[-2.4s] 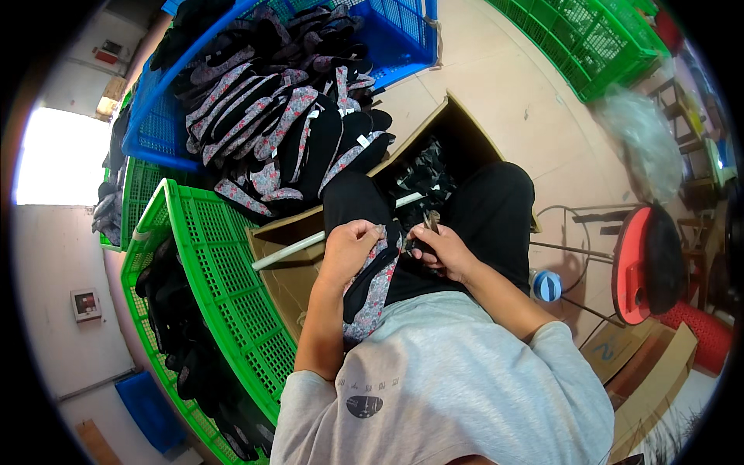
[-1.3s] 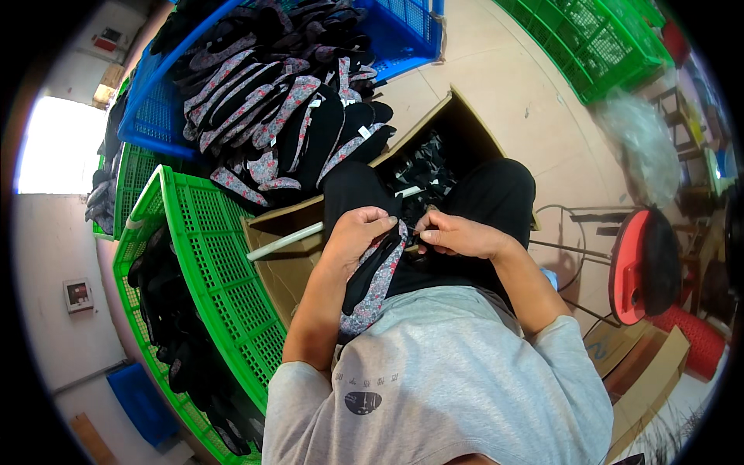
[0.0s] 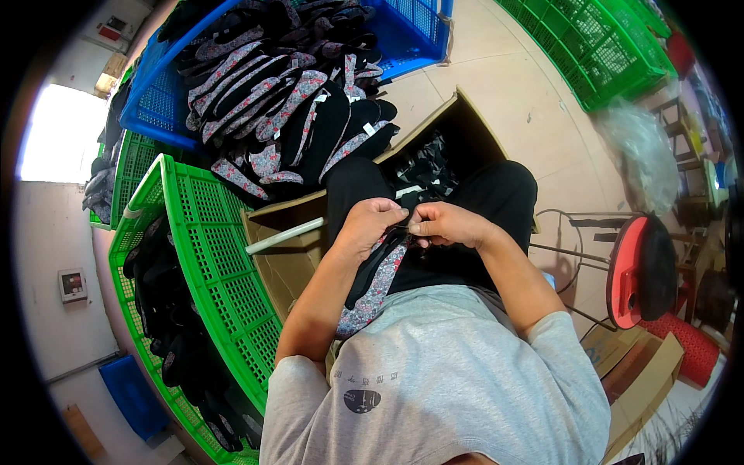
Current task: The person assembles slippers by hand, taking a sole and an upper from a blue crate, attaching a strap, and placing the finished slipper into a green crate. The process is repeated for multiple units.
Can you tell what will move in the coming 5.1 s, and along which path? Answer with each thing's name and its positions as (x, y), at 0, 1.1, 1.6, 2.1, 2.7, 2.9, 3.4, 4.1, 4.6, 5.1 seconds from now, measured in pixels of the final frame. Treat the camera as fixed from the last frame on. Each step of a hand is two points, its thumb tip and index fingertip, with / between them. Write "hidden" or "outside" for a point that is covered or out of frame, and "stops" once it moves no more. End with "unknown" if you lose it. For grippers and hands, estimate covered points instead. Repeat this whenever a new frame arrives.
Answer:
black slipper with floral lining: (372, 279) (375, 283) (381, 275) (378, 268) stops
small metal thread snips: (412, 230) (417, 233) hidden hidden (391, 234) (392, 233) (393, 232) (407, 225) hidden hidden
left hand: (404, 212)/(403, 215) (391, 245)/(408, 238) (393, 241)/(406, 232) (367, 229)/(381, 212) (372, 228)/(381, 211) (375, 227)/(383, 211) (379, 227)/(385, 211) (378, 226)/(386, 211) (381, 229)/(357, 192) (386, 233)/(365, 198)
right hand: (410, 229)/(417, 234) (423, 229)/(419, 233) (419, 229)/(413, 232) (404, 232)/(398, 229) (390, 248)/(393, 235) (389, 247)/(394, 234) (392, 244)/(394, 235) (405, 228)/(404, 225) (405, 211)/(418, 190) (405, 214)/(415, 193)

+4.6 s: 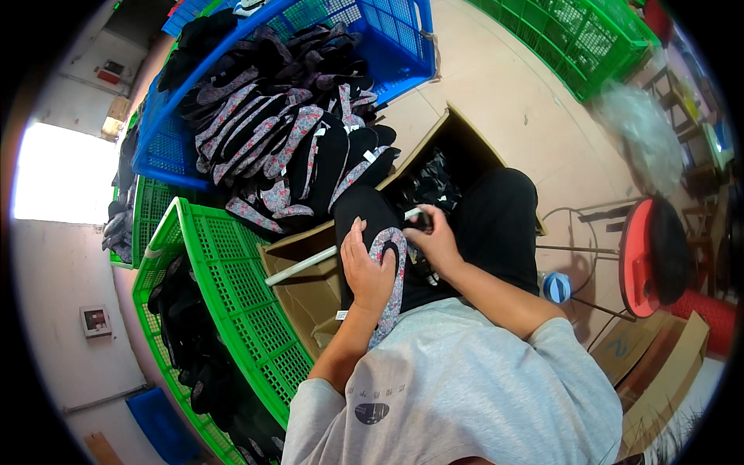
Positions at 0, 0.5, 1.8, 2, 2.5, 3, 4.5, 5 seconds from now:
black slipper with floral lining: (388, 285) (388, 286) (390, 258) (394, 260) (392, 272) (402, 298) (428, 225) (422, 191)
small metal thread snips: hidden hidden hidden hidden (409, 221) (409, 251) hidden hidden
left hand: (387, 251)/(360, 220) (393, 255)/(367, 225) (376, 230)/(363, 195) (374, 227)/(357, 191) (369, 252)/(369, 221) (391, 290)/(394, 283) (405, 386)/(390, 371) (390, 386)/(364, 398)
right hand: (410, 232)/(421, 210) (410, 234)/(419, 213) (396, 223)/(395, 190) (403, 214)/(392, 182) (403, 230)/(391, 213) (420, 273)/(401, 272) (416, 184)/(406, 195) (410, 147)/(397, 160)

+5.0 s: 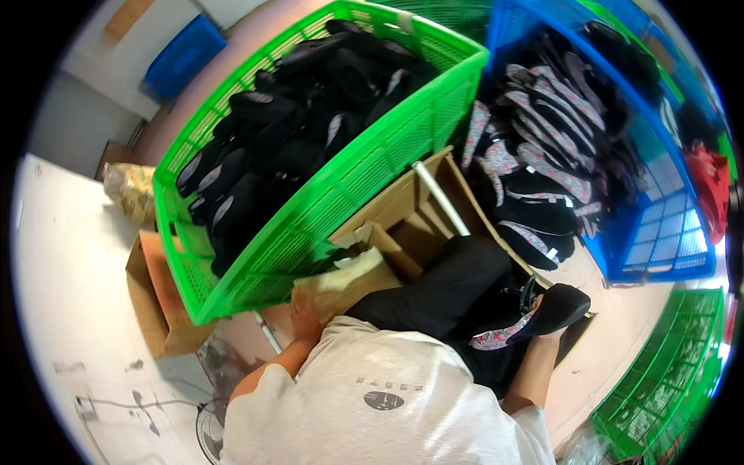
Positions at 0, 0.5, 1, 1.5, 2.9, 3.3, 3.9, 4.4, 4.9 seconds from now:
black slipper with floral lining: (537, 319) (551, 333) (553, 318) (542, 313) (531, 332) (528, 331) (497, 335) (483, 309) (470, 282)
small metal thread snips: hidden hidden hidden hidden hidden hidden (539, 341) (520, 326) (499, 335)
beige cloth: (345, 286) (341, 297) (323, 303) (353, 297) (341, 291) (348, 291) (369, 301) stops
left hand: (327, 309)/(308, 287) (341, 339)/(342, 323) (341, 347)/(344, 330) (347, 302)/(353, 301) (338, 297)/(343, 287) (337, 269)/(343, 257) (487, 342)/(509, 306) (479, 310)/(488, 290) (453, 248)/(457, 235)
right hand: (572, 303)/(562, 294) (583, 320)/(571, 311) (572, 311)/(566, 295) (568, 302)/(556, 285) (565, 328)/(564, 309) (562, 325)/(559, 307) (531, 333)/(532, 322) (515, 316)/(503, 314) (482, 331)/(484, 315)

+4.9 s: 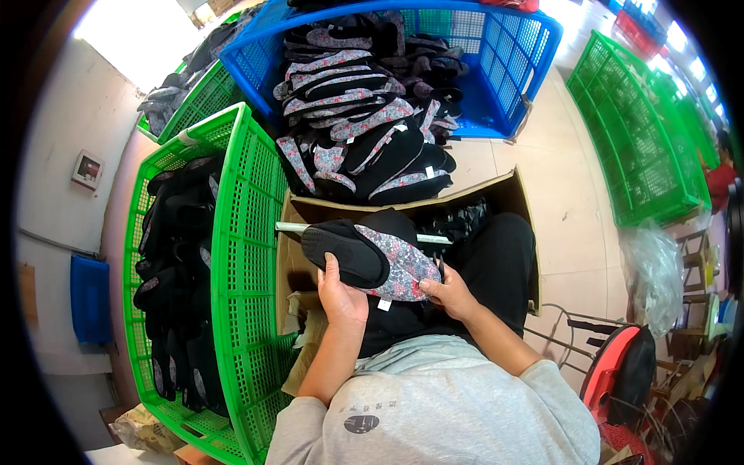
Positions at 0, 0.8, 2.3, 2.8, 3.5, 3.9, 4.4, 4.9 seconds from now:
black slipper with floral lining: (372, 260) (387, 292) (385, 324) (384, 327) (383, 326) (386, 319) (402, 253) (475, 236)
small metal thread snips: (441, 269) hidden hidden hidden hidden hidden (473, 268) (531, 258)
left hand: (330, 253)/(329, 242) (408, 285)/(410, 271) (408, 293)/(406, 293) (410, 298)/(404, 298) (409, 292)/(404, 293) (404, 283)/(404, 271) (396, 282)/(399, 276) (464, 251)/(468, 241)
right hand: (421, 281)/(415, 269) (417, 303)/(412, 282) (429, 308)/(423, 302) (426, 312)/(419, 305) (426, 305)/(421, 303) (424, 323)/(417, 305) (455, 273)/(452, 269) (503, 261)/(513, 251)

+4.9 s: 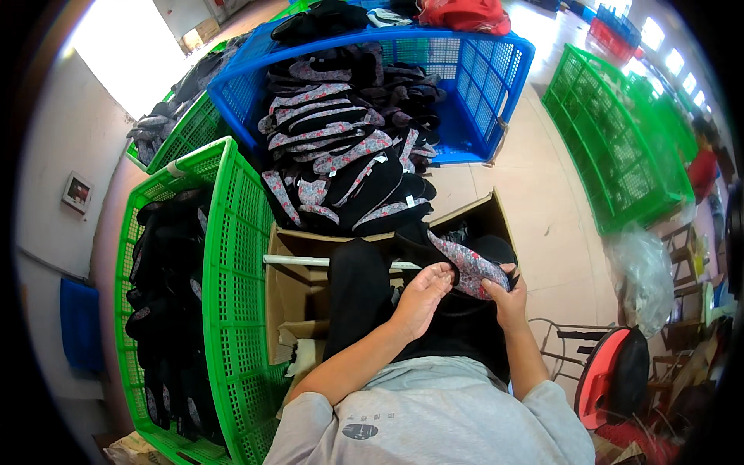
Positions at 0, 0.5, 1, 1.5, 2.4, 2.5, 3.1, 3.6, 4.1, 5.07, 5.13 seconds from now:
black slipper with floral lining: (456, 260) (421, 289) (388, 296) (383, 302) (367, 273) (366, 273) (366, 275) (362, 275) (369, 275) stops
small metal thread snips: (511, 277) hidden hidden hidden (392, 245) (392, 245) (397, 256) (389, 278) (393, 276) (402, 280) (401, 280)
left hand: (446, 276)/(449, 266) (409, 296)/(413, 299) (361, 302)/(361, 306) (366, 295)/(360, 302) (344, 300)/(341, 297) (344, 300)/(341, 296) (348, 298)/(340, 301) (330, 280)/(328, 284) (382, 304)/(371, 278) (371, 285)/(364, 266) (368, 282)/(361, 264)
right hand: (484, 282)/(493, 272) (440, 302)/(440, 284) (388, 331)/(386, 314) (381, 308)/(391, 302) (369, 252)/(364, 258) (368, 253)/(365, 258) (372, 264)/(373, 259) (370, 284)/(371, 280) (379, 280)/(374, 279) (401, 291)/(392, 276) (401, 290)/(392, 277)

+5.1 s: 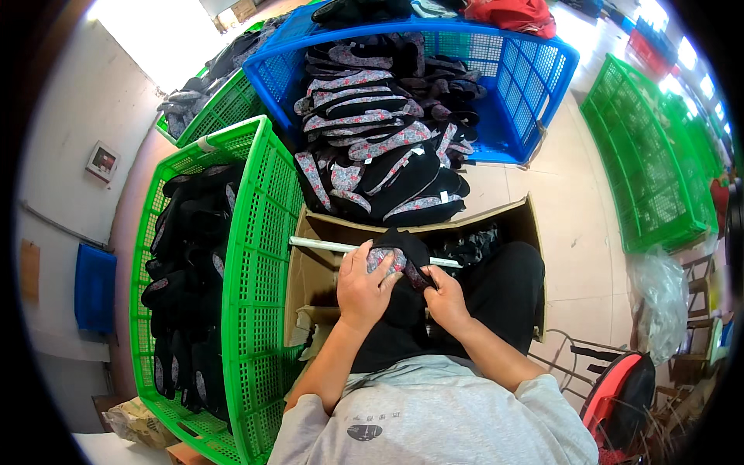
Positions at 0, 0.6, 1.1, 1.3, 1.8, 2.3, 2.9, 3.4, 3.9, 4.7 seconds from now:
black slipper with floral lining: (399, 265) (393, 250) (390, 242) (392, 242) (391, 255) (402, 298) (411, 300) (427, 306) (431, 307) (398, 265)
small metal thread snips: (428, 277) (423, 270) (419, 269) (421, 269) (432, 277) (443, 294) (452, 294) (449, 265) (461, 268) (453, 264)
left hand: (395, 276)/(390, 257) (381, 241)/(374, 237) (374, 229)/(370, 224) (375, 235)/(372, 229) (365, 252)/(371, 243) (352, 259)/(360, 235) (363, 251)/(371, 254) (406, 267)/(411, 269) (409, 270)/(415, 270) (403, 273)/(411, 260)
right hand: (427, 287)/(419, 273) (422, 281)/(414, 266) (418, 279)/(410, 267) (416, 280)/(409, 269) (417, 287)/(414, 275) (432, 303)/(424, 302) (434, 302)/(430, 297) (437, 263)/(433, 271) (446, 261)/(444, 272) (446, 258)/(432, 262)

